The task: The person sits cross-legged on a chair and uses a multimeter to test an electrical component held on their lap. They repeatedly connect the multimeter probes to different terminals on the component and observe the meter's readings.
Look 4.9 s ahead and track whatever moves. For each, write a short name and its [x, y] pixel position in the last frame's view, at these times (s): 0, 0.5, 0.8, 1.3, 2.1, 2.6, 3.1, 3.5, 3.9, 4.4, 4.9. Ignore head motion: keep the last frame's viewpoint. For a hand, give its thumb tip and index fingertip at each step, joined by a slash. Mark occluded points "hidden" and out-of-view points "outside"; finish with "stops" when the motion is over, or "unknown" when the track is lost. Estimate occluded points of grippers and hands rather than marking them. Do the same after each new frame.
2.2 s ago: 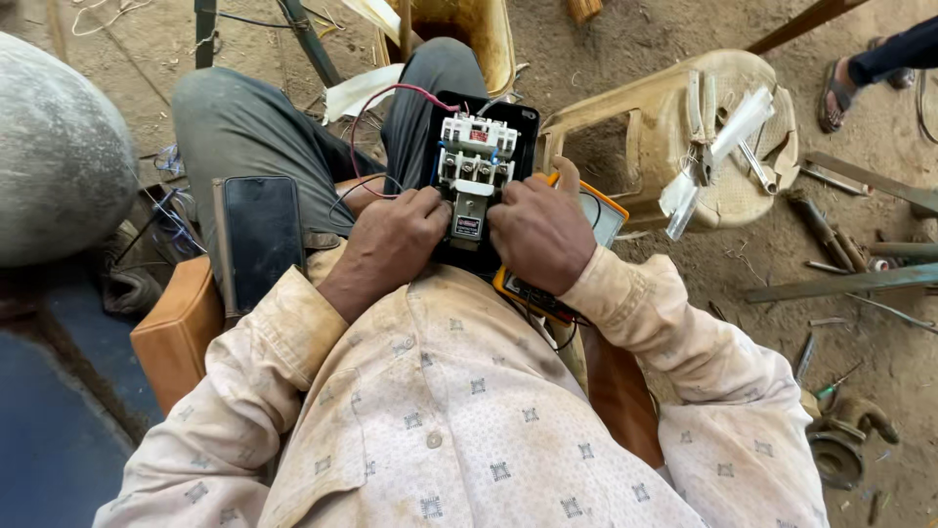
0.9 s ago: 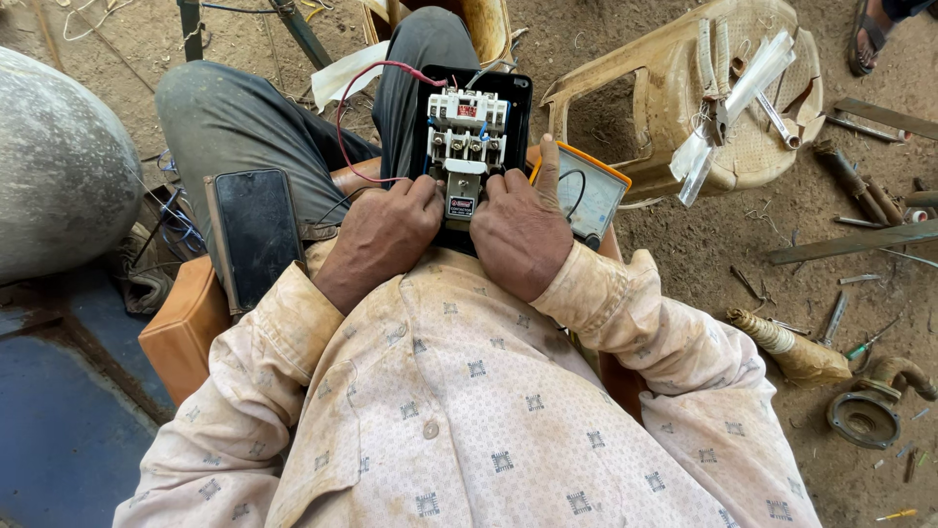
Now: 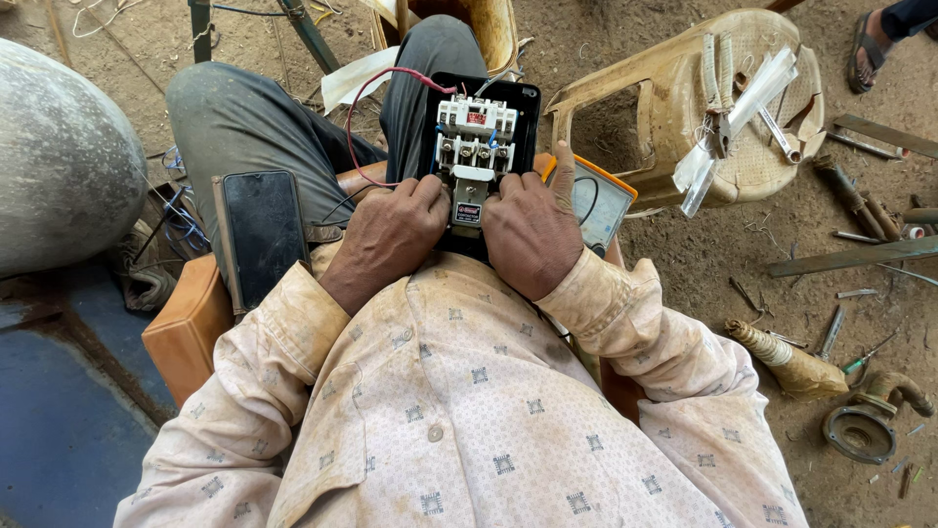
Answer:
dark reddish multimeter probe: hidden [497, 195] [498, 204] hidden hidden hidden hidden hidden hidden [509, 166] [500, 180]
left hand: [433, 205]/[431, 200] [426, 201]/[427, 199] [430, 201]/[431, 197] [437, 194]/[444, 181] [431, 204]/[441, 190] [434, 204]/[438, 199] [435, 202]/[447, 179] [434, 208]/[438, 201] [430, 204]/[433, 198] stops
right hand: [505, 218]/[509, 223] [510, 199]/[506, 198] [507, 197]/[505, 195] [505, 211]/[504, 222] [496, 226]/[500, 232] [500, 234]/[504, 238] [499, 231]/[501, 234] [497, 231]/[499, 235] [496, 226]/[498, 231] [523, 185]/[521, 173] [506, 191]/[501, 183]

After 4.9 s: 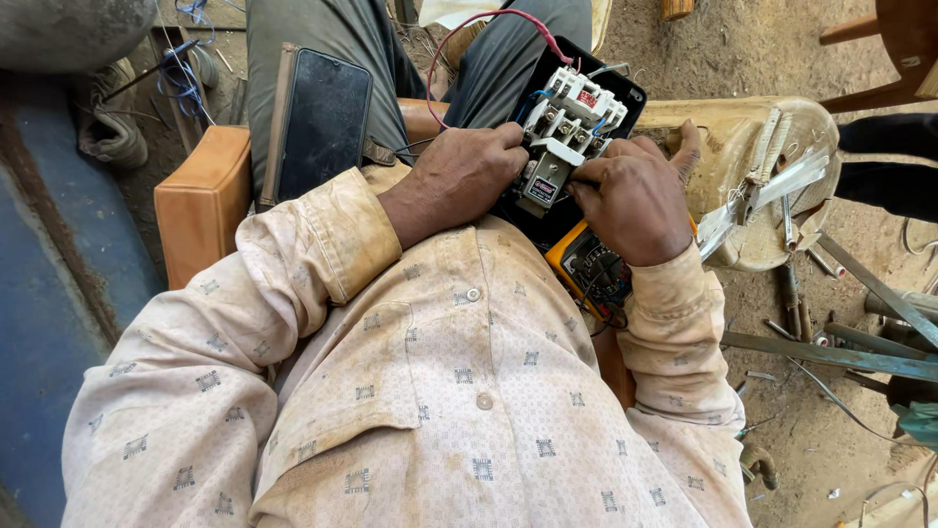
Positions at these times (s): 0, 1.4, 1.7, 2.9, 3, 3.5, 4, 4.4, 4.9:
dark reddish multimeter probe: [572, 179] [683, 182] [651, 188] hidden hidden hidden hidden hidden hidden
left hand: [508, 169]/[507, 169] [509, 169]/[512, 155] [509, 172]/[514, 158] [503, 169]/[512, 163] [506, 170]/[513, 163] [510, 165]/[519, 157] [495, 158]/[503, 156] [502, 140]/[497, 139] [504, 151]/[504, 153]
right hand: [573, 192]/[571, 182] [655, 179]/[665, 179] [627, 180]/[632, 182] [561, 196]/[557, 205] [561, 194]/[557, 204] [559, 195]/[557, 205] [561, 175]/[554, 190] [562, 195]/[566, 193] [563, 189]/[569, 187]

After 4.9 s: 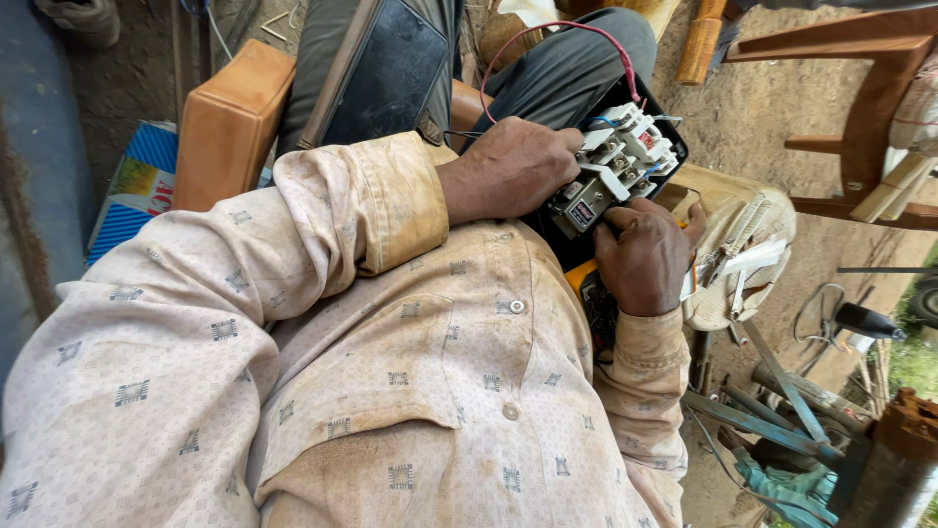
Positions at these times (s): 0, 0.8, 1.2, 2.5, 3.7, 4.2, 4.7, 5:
black multimeter probe: hidden hidden hidden hidden hidden [577, 168] [607, 148] [601, 119]
dark reddish multimeter probe: hidden hidden hidden hidden hidden [768, 213] [756, 227] [748, 229]
left hand: [556, 179]/[554, 180] [557, 186]/[548, 190] [561, 183]/[560, 178] [558, 190]/[545, 186] [559, 187]/[564, 180] [563, 181]/[580, 170] [615, 142]/[638, 126] [604, 114]/[630, 109]
right hand: [597, 227]/[602, 226] [598, 225]/[603, 222] [601, 223]/[605, 226] [597, 221]/[602, 218] [617, 208]/[611, 216] [752, 206]/[757, 189] [741, 222]/[751, 198] [730, 222]/[739, 213]

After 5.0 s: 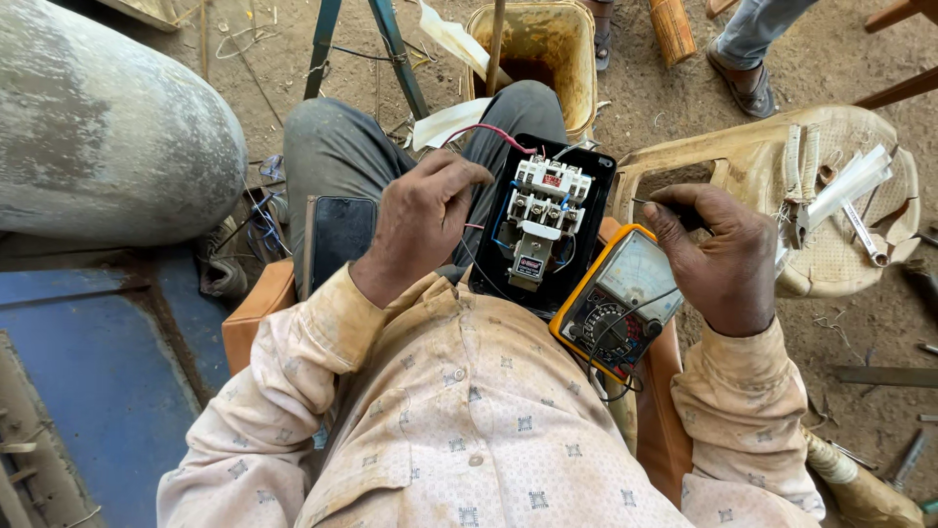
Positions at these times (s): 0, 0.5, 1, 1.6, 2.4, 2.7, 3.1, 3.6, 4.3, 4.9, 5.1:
black multimeter probe: [466, 191] [493, 151] [465, 194] hidden hidden hidden hidden hidden [529, 179] [503, 223] [492, 241]
dark reddish multimeter probe: [671, 210] [664, 206] [676, 238] [672, 246] hidden hidden hidden hidden hidden hidden hidden
left hand: [468, 185]/[485, 171] [512, 146]/[511, 128] [477, 194]/[475, 172] [477, 213]/[487, 195] [542, 207]/[554, 192] [535, 212]/[553, 193] [534, 212]/[548, 204] [530, 220]/[553, 202] [547, 187]/[573, 163] [515, 212]/[550, 208] [479, 247]/[511, 232]
right hand: [648, 211]/[657, 198] [659, 210]/[647, 194] [649, 247]/[646, 230] [636, 258]/[644, 244] [630, 258]/[640, 244] [632, 259]/[642, 246] [616, 271]/[627, 259] [615, 273]/[630, 266] [624, 264]/[634, 248] stops

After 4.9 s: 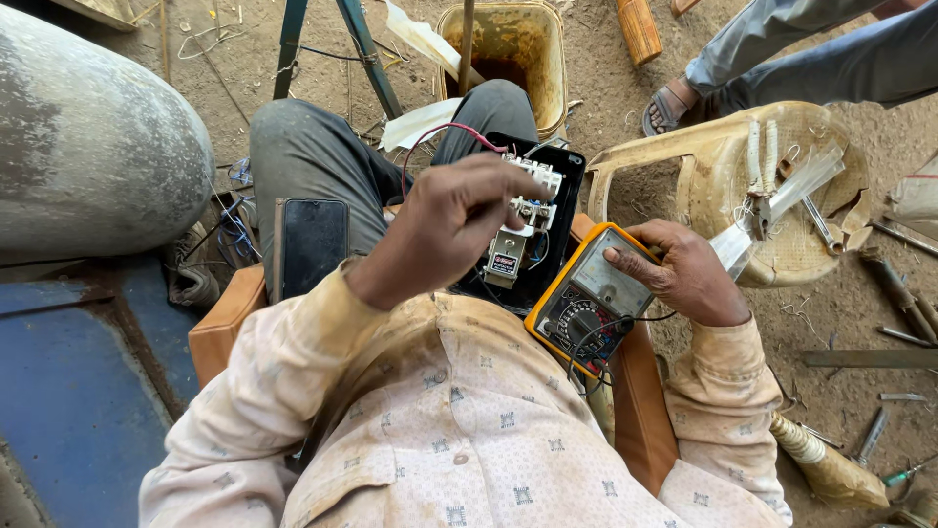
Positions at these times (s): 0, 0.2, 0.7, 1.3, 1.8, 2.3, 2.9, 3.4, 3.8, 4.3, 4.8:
black multimeter probe: [489, 217] [479, 235] [461, 221] [453, 222] [442, 225] [435, 221] [428, 218] [428, 219] [428, 219] [430, 223] [432, 232]
left hand: [501, 206]/[536, 201] [467, 242]/[498, 225] [458, 221]/[482, 205] [461, 223]/[470, 208] [464, 227]/[459, 217] [457, 224]/[451, 218] [449, 218]/[444, 213] [453, 220]/[447, 213] [448, 224]/[445, 217] [449, 225]/[446, 220] [454, 232]/[453, 227]

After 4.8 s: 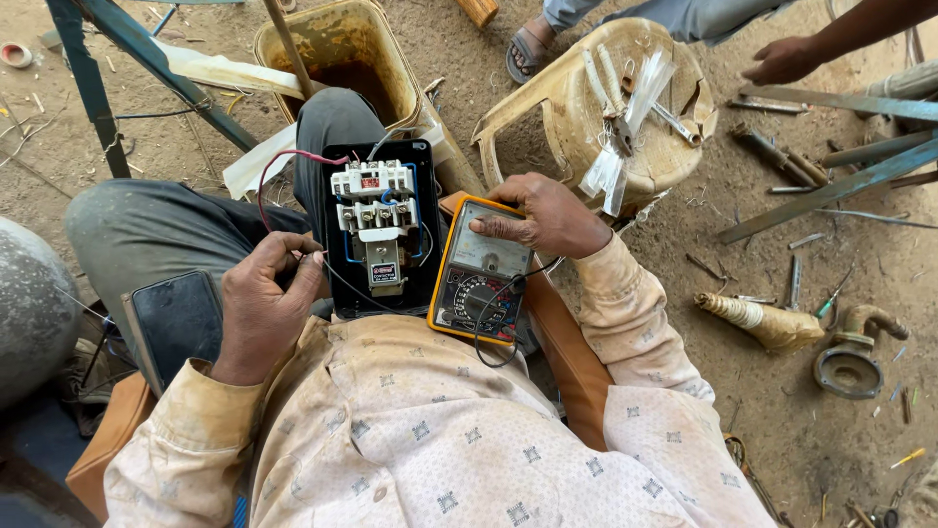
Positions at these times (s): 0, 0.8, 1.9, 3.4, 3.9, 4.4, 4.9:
black multimeter probe: [293, 264] [297, 266] [315, 271] [316, 279] [319, 277] [308, 268] [308, 276]
left hand: [317, 256]/[315, 250] [321, 260]/[319, 253] [340, 266]/[336, 252] [339, 272]/[337, 262] [343, 274]/[341, 263] [331, 265]/[328, 257] [334, 268]/[332, 261]
right hand: [476, 231]/[486, 216] [472, 214]/[485, 181] [512, 213]/[510, 205] [519, 219]/[515, 210] [517, 219]/[514, 210] [510, 217]/[506, 206] [508, 216]/[506, 205]

